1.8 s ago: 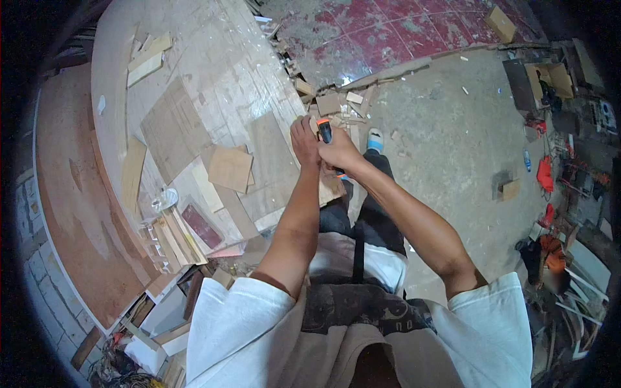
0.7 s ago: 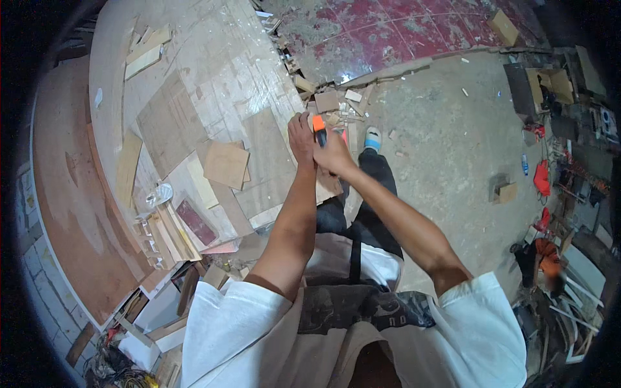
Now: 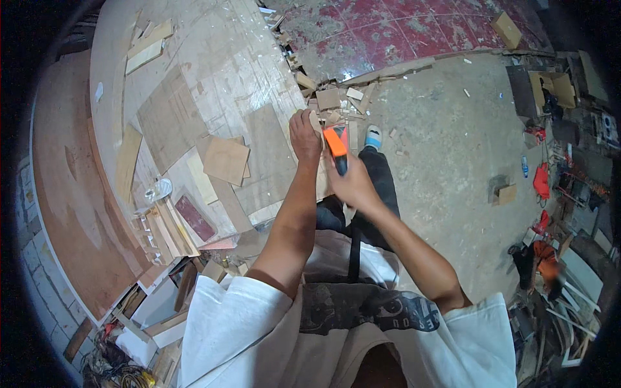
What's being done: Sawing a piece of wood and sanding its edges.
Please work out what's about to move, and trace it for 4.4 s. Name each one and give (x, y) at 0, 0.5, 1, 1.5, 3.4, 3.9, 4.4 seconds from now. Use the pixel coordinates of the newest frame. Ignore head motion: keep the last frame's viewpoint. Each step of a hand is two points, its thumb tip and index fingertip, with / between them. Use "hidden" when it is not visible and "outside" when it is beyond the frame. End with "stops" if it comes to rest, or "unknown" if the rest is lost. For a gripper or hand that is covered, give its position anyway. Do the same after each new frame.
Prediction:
hand saw with orange and black handle: (331, 141) (326, 135) (325, 129) (306, 113) (342, 148) (337, 141) (327, 118)
right hand: (331, 170)/(332, 161) (324, 157)/(325, 146) (325, 149)/(325, 138) (295, 121)/(302, 133) (350, 180)/(350, 173) (339, 167)/(340, 161) (318, 132)/(324, 135)

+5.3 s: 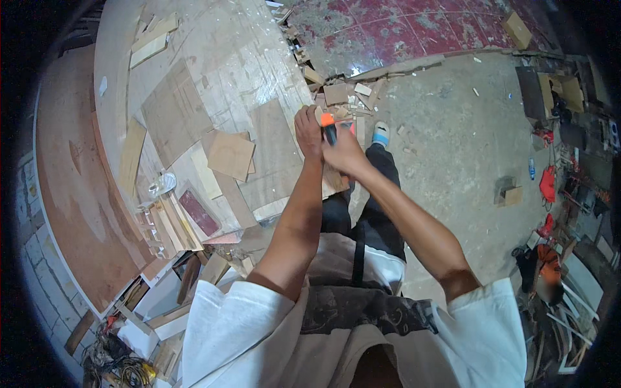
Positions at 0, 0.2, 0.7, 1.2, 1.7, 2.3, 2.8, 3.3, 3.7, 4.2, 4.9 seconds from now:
hand saw with orange and black handle: (327, 124) (341, 115) (339, 132) (342, 150) (343, 154) (334, 125) (339, 167) (338, 134) (330, 132) (335, 131) (342, 149)
right hand: (324, 142)/(327, 137) (333, 135)/(334, 132) (340, 150)/(343, 144) (348, 180)/(350, 171) (349, 187)/(351, 178) (334, 151)/(335, 140) (338, 229)/(345, 206) (349, 154)/(350, 143) (328, 152)/(331, 134) (334, 155)/(336, 146) (348, 173)/(349, 165)

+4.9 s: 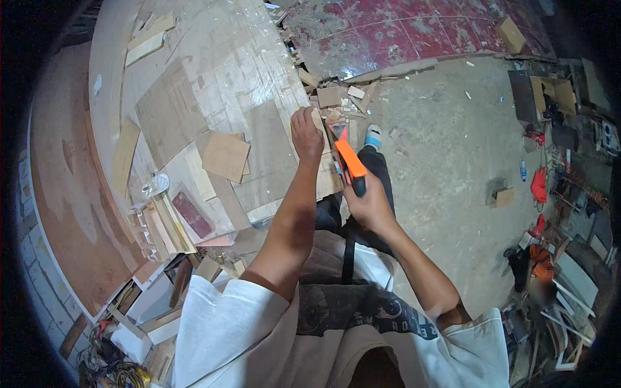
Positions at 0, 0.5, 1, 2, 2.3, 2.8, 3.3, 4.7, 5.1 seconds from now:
hand saw with orange and black handle: (339, 150) (338, 152) (339, 148) (351, 125) (353, 150) (338, 140) (335, 138) (344, 144) (340, 146)
right hand: (344, 175)/(345, 166) (343, 180)/(342, 165) (342, 179)/(343, 163) (344, 154)/(348, 148) (359, 178)/(360, 172) (339, 158)/(340, 150) (340, 158)/(341, 153) (348, 174)/(350, 170) (341, 181)/(343, 174)

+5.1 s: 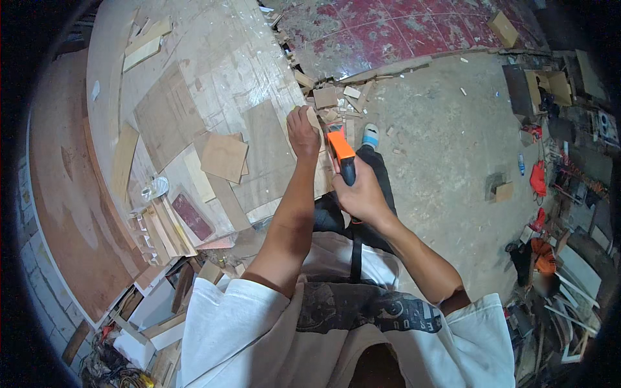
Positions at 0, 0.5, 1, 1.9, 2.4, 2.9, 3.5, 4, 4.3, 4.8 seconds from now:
hand saw with orange and black handle: (333, 143) (329, 140) (332, 134) (332, 139) (332, 139) (330, 131) (339, 138) (339, 150) (347, 151) (340, 147)
right hand: (336, 177)/(338, 170) (330, 173)/(329, 163) (333, 168)/(335, 163) (335, 173)/(338, 169) (329, 171)/(330, 163) (332, 165)/(334, 161) (348, 180)/(350, 176) (346, 190)/(351, 177) (352, 181)/(361, 163) (347, 182)/(352, 161)

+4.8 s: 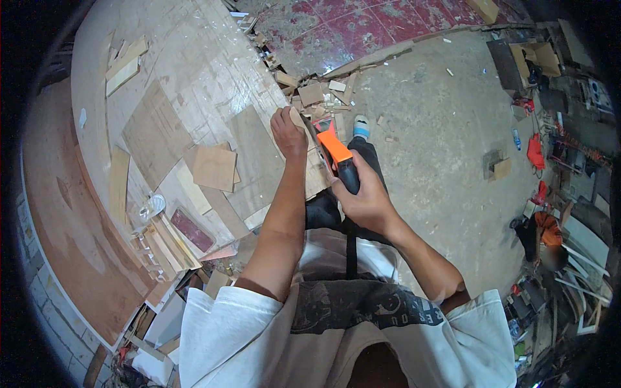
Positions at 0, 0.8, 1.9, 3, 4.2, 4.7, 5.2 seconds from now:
hand saw with orange and black handle: (325, 145) (305, 157) (297, 144) (288, 138) (340, 319) (279, 247) (272, 199)
small rectangular plywood piece: (296, 119) (298, 119) (300, 117) (298, 119) (297, 119) (265, 227) (287, 258)
left hand: (293, 123)/(288, 108) (293, 125)/(290, 107) (294, 123)/(290, 107) (295, 125)/(289, 107) (296, 133)/(275, 105) (227, 246)/(264, 195) (261, 279)/(278, 238)
right hand: (336, 180)/(339, 157) (338, 206)/(334, 179) (332, 180)/(332, 173) (325, 176)/(326, 166) (370, 219)/(365, 195) (336, 208)/(325, 197) (319, 196)/(301, 186)

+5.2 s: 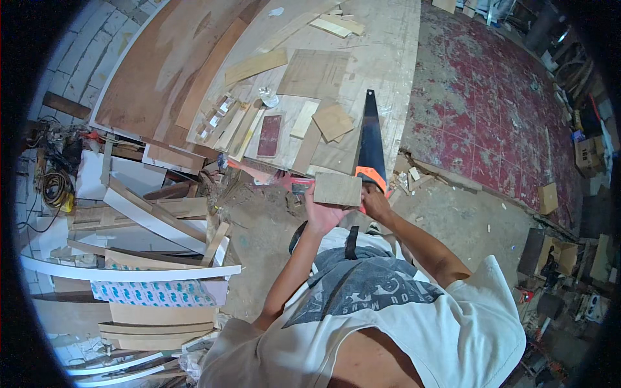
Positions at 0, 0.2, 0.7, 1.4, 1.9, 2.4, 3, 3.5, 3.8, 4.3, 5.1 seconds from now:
hand saw with orange and black handle: (372, 150) (334, 134) (412, 140) stops
small rectangular plywood piece: (338, 189) (325, 184) (241, 172) (222, 186) (251, 157) (312, 132) (385, 140) (416, 161) (420, 168) (409, 166) (400, 146)
maroon sanding block: (269, 136) (269, 136) (269, 136) (275, 134) (269, 151) (321, 140) (423, 149) (450, 183) (456, 190) (440, 186) (447, 171)
left hand: (310, 182)/(344, 176) (299, 176)/(332, 171) (224, 169)/(246, 163) (206, 186)/(223, 179) (234, 151)/(258, 145) (288, 125)/(317, 118) (375, 158)/(392, 120) (415, 156)/(433, 152) (414, 154)/(431, 159) (399, 145)/(429, 172) (404, 132)/(406, 140)
right hand: (362, 203)/(359, 187) (364, 188)/(363, 174) (306, 164)/(311, 157) (277, 148)/(293, 145) (292, 173)/(296, 159) (350, 161)/(362, 140) (405, 173)/(426, 150) (417, 198)/(446, 179) (423, 200)/(451, 183) (413, 200)/(440, 183) (415, 192)/(437, 171)

